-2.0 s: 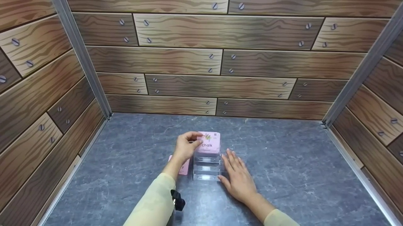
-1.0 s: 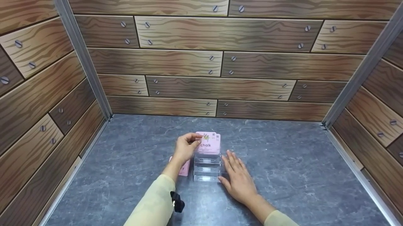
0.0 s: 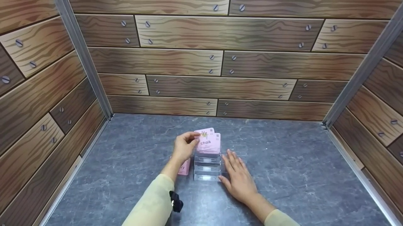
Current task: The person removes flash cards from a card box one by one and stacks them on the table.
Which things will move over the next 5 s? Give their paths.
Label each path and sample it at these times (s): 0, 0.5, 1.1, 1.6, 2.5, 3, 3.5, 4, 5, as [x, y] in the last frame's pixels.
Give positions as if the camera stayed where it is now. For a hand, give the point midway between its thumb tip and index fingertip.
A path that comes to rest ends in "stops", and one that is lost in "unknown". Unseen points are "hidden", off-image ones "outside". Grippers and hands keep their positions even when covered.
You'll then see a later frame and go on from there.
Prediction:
pink chalk flash card: [205, 139] [204, 137] [202, 135] [201, 133] [198, 129] [197, 129] [193, 130] [188, 132] [181, 140]
left hand: [205, 140] [204, 138] [201, 135] [199, 135] [197, 133] [196, 134] [192, 134] [187, 135] [180, 142]

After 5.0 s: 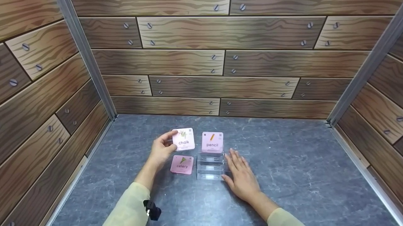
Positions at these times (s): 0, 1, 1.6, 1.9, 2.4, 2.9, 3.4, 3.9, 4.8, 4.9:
pink chalk flash card: [184, 139] [181, 150] [181, 155] [181, 158] [183, 160] [182, 161] stops
left hand: [183, 142] [181, 151] [181, 156] [181, 159] [183, 160] [183, 161] [183, 163] stops

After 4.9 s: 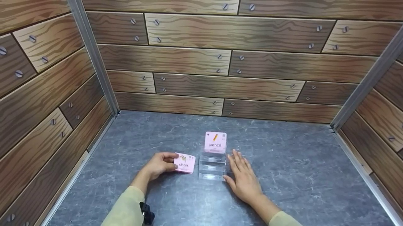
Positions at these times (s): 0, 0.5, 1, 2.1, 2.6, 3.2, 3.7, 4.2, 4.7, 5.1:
left hand: [184, 164] [184, 164] [183, 164] [182, 157] [190, 146] [207, 140] [212, 140] [217, 142] stops

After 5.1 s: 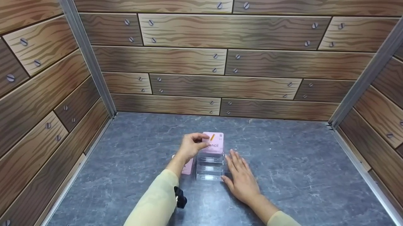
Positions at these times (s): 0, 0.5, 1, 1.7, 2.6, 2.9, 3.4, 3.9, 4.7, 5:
pink pencil flash card: [213, 143] [213, 143] [212, 142] [211, 141] [210, 141] [209, 140] [208, 136] [205, 131] [202, 127] [201, 129]
left hand: [214, 144] [214, 143] [213, 143] [211, 142] [210, 141] [210, 141] [209, 136] [206, 132] [203, 129] [201, 132]

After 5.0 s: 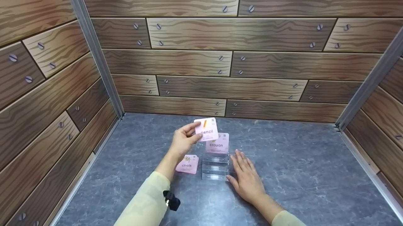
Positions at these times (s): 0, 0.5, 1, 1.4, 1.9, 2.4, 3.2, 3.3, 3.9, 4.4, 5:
pink pencil flash card: [207, 129] [203, 135] [197, 139] [196, 142] [193, 144] [191, 147] [186, 152] [186, 153] [187, 157] [188, 158] [187, 161]
left hand: [207, 132] [203, 137] [198, 141] [196, 144] [194, 146] [192, 149] [187, 154] [187, 155] [188, 157] [189, 158] [190, 161]

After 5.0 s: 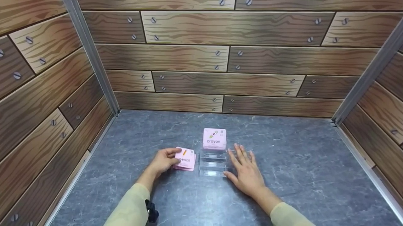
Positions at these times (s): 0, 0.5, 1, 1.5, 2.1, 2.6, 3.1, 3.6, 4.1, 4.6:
left hand: [187, 158] [186, 157] [185, 158] [185, 158] [184, 159] [184, 154] [196, 142] [206, 137] [210, 138] [213, 139]

